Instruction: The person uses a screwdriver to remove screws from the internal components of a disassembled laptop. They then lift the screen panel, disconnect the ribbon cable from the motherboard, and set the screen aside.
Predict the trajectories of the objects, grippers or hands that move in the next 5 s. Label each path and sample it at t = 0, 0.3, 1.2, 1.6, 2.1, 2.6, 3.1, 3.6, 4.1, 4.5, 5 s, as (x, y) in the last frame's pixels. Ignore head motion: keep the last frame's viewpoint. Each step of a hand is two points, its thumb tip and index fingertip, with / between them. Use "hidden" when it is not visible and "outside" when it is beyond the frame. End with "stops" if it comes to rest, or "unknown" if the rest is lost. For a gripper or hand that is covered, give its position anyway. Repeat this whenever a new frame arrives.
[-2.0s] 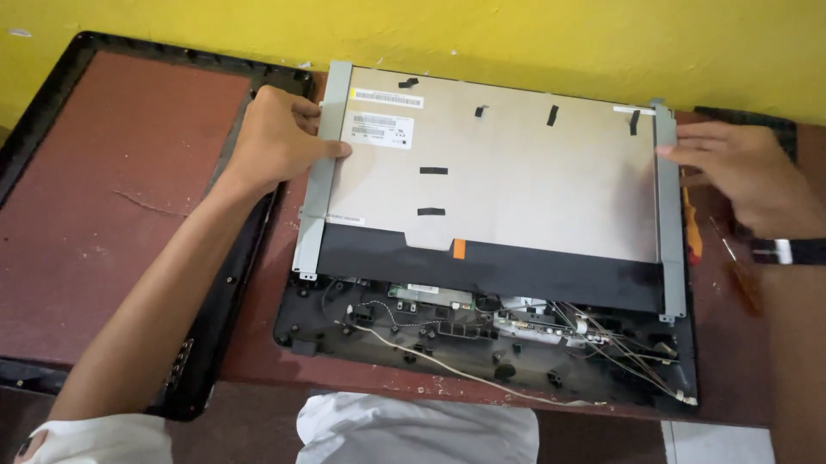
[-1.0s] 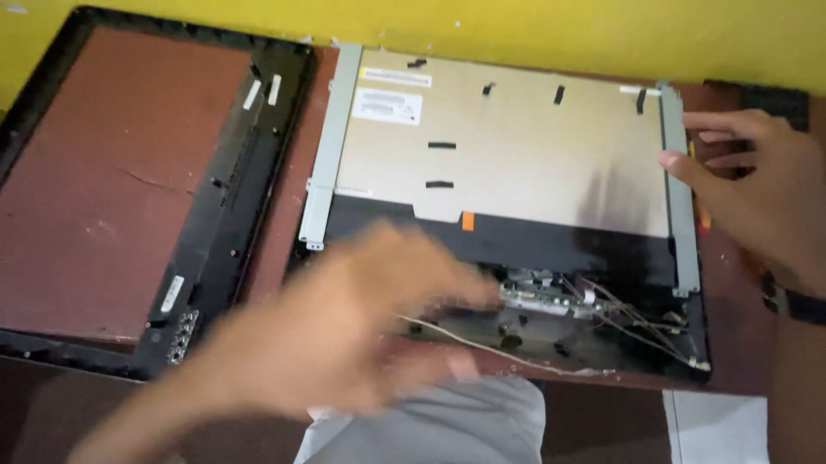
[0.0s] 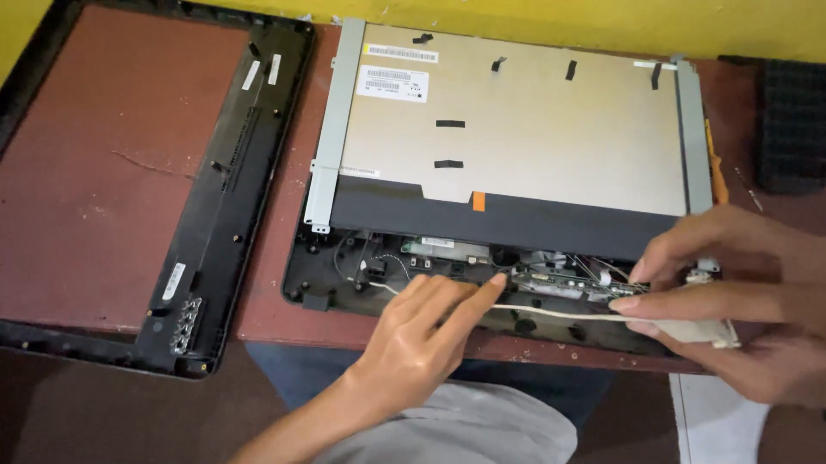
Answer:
beige display cable with yellow connector: (542, 312) (495, 236) (419, 199) (421, 198) (427, 206) stops
left hand: (458, 298)/(493, 277) (432, 261)/(430, 237) (501, 305)/(510, 273) (500, 283)/(483, 233) (490, 265)/(479, 233) (490, 268)/(480, 239) (491, 266)/(481, 238) (492, 267)/(482, 243) (494, 271)/(482, 240) (494, 267)/(483, 243) (488, 261)/(482, 242)
right hand: (645, 326)/(611, 300) (569, 231)/(542, 199) (453, 157)/(452, 143) (447, 169)/(448, 156) stops

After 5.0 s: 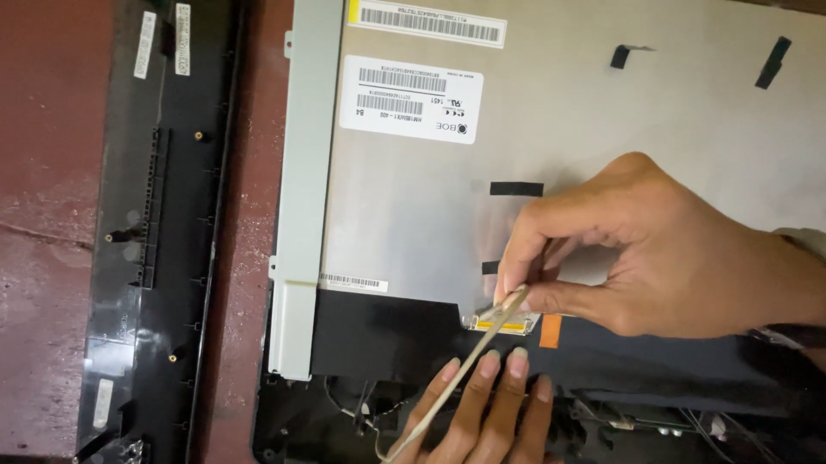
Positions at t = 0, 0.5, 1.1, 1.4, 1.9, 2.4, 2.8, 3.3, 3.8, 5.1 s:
beige display cable with yellow connector: (470, 362) (446, 354) (428, 336) (431, 315) (441, 297) (441, 293) (442, 294) (457, 307) (473, 320) (474, 321)
left hand: (555, 429)/(547, 387) outside/(548, 383) (546, 398)/(539, 387) (548, 388)/(545, 384) (560, 432)/(544, 366) (547, 439)/(524, 364) (546, 434)/(527, 360) (556, 438)/(536, 359) stops
right hand: (510, 311)/(512, 296) (509, 318)/(508, 293) (497, 320)/(499, 296) (504, 304)/(502, 279) (518, 303)/(511, 276) (518, 295)/(507, 265) (516, 291)/(508, 266) (521, 284)/(519, 267) (522, 292)/(525, 273) (524, 290)/(524, 269)

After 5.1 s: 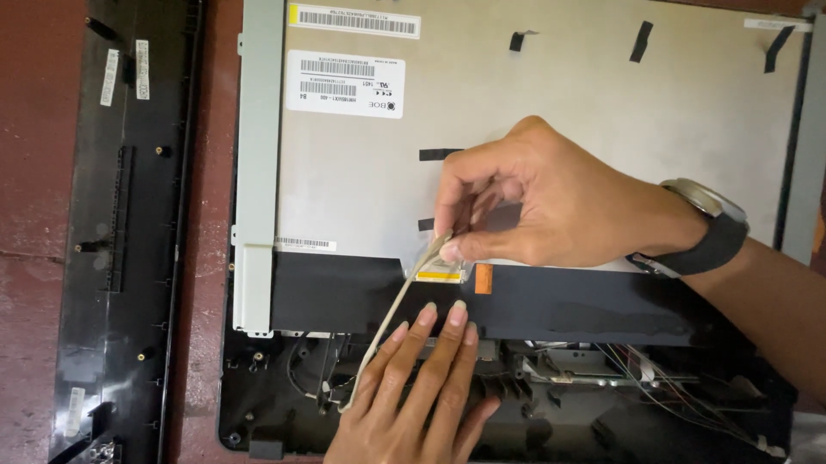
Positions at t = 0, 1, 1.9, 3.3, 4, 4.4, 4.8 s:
beige display cable with yellow connector: (403, 293) (405, 294) (397, 292) (409, 307) (414, 307) (406, 304) (407, 301)
left hand: (503, 405)/(479, 331) (502, 405)/(481, 331) (505, 404)/(480, 331) (509, 409)/(484, 334) (511, 411)/(485, 336) (505, 405)/(484, 335) (485, 395)/(483, 334)

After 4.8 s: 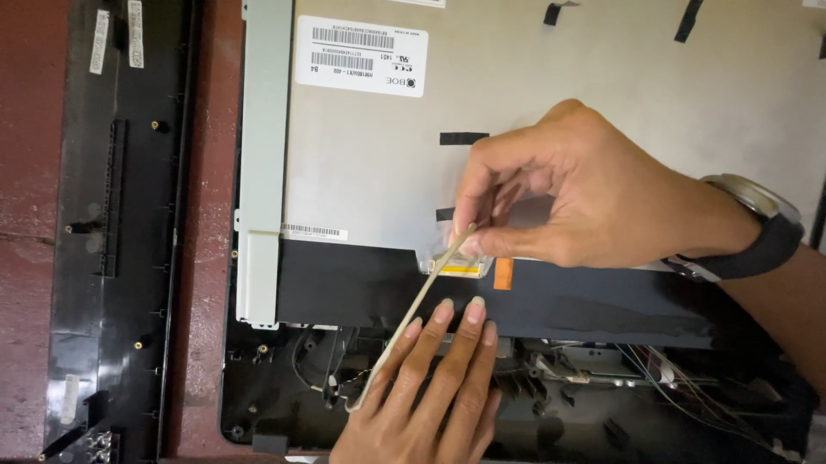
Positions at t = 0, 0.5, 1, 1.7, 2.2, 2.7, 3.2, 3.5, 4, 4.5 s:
beige display cable with yellow connector: (421, 296) (423, 298) (429, 303) (417, 301) (421, 301) (423, 300) (414, 364) (445, 393) (421, 375) (449, 324)
left hand: (497, 395)/(496, 331) (509, 398)/(496, 332) (514, 402)/(498, 330) (518, 401)/(500, 331) (518, 399)/(500, 331) (517, 406)/(497, 333) (447, 347)/(436, 292) (449, 339)/(449, 327) (453, 337)/(456, 333) (524, 422)/(503, 393)
right hand: (464, 253)/(461, 239) (464, 254)/(462, 238) (463, 257)/(464, 238) (459, 259)/(459, 239) (461, 258)/(460, 239) (471, 256)/(469, 241) (492, 322)/(503, 313) (495, 373)/(448, 341) (486, 362)/(437, 340) (475, 274)/(489, 271)

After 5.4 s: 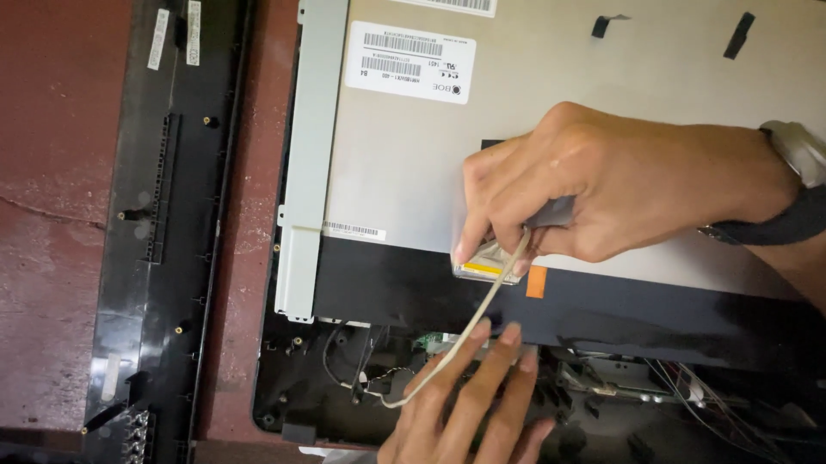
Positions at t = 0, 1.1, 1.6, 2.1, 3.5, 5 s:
left hand: (552, 421)/(534, 358) (564, 412)/(542, 345) stops
right hand: (493, 252)/(536, 257) (491, 249)/(484, 269) (491, 251)/(476, 270) (492, 253)/(523, 260) (493, 251)/(493, 270) (502, 257)/(504, 283)

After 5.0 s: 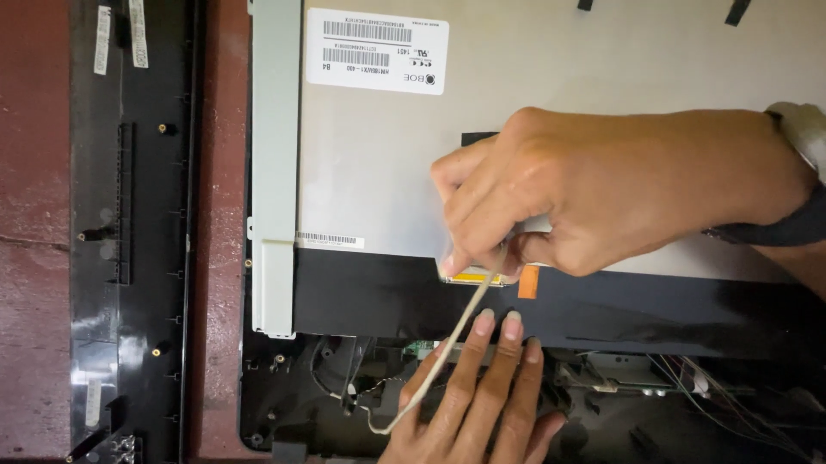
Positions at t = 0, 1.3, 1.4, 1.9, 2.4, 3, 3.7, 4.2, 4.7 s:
beige display cable with yellow connector: (463, 318) (486, 329) (478, 322) (488, 323) (500, 330) (502, 338) (439, 315) (429, 300) (446, 279)
left hand: (565, 417)/(539, 346) (563, 416)/(542, 344) (565, 414)/(542, 344) (565, 410)/(540, 340) (567, 411)/(541, 344) (565, 416)/(543, 347) (564, 418)/(536, 349) (456, 418)/(383, 315) (472, 328)/(421, 262)
right hand: (488, 259)/(490, 290) (488, 257)/(516, 271) (489, 260)/(491, 279) (502, 294)/(516, 271) (494, 293)/(526, 282) (500, 298)/(513, 286) (508, 262)/(445, 228) (535, 269)/(542, 247) (520, 278)/(554, 260)

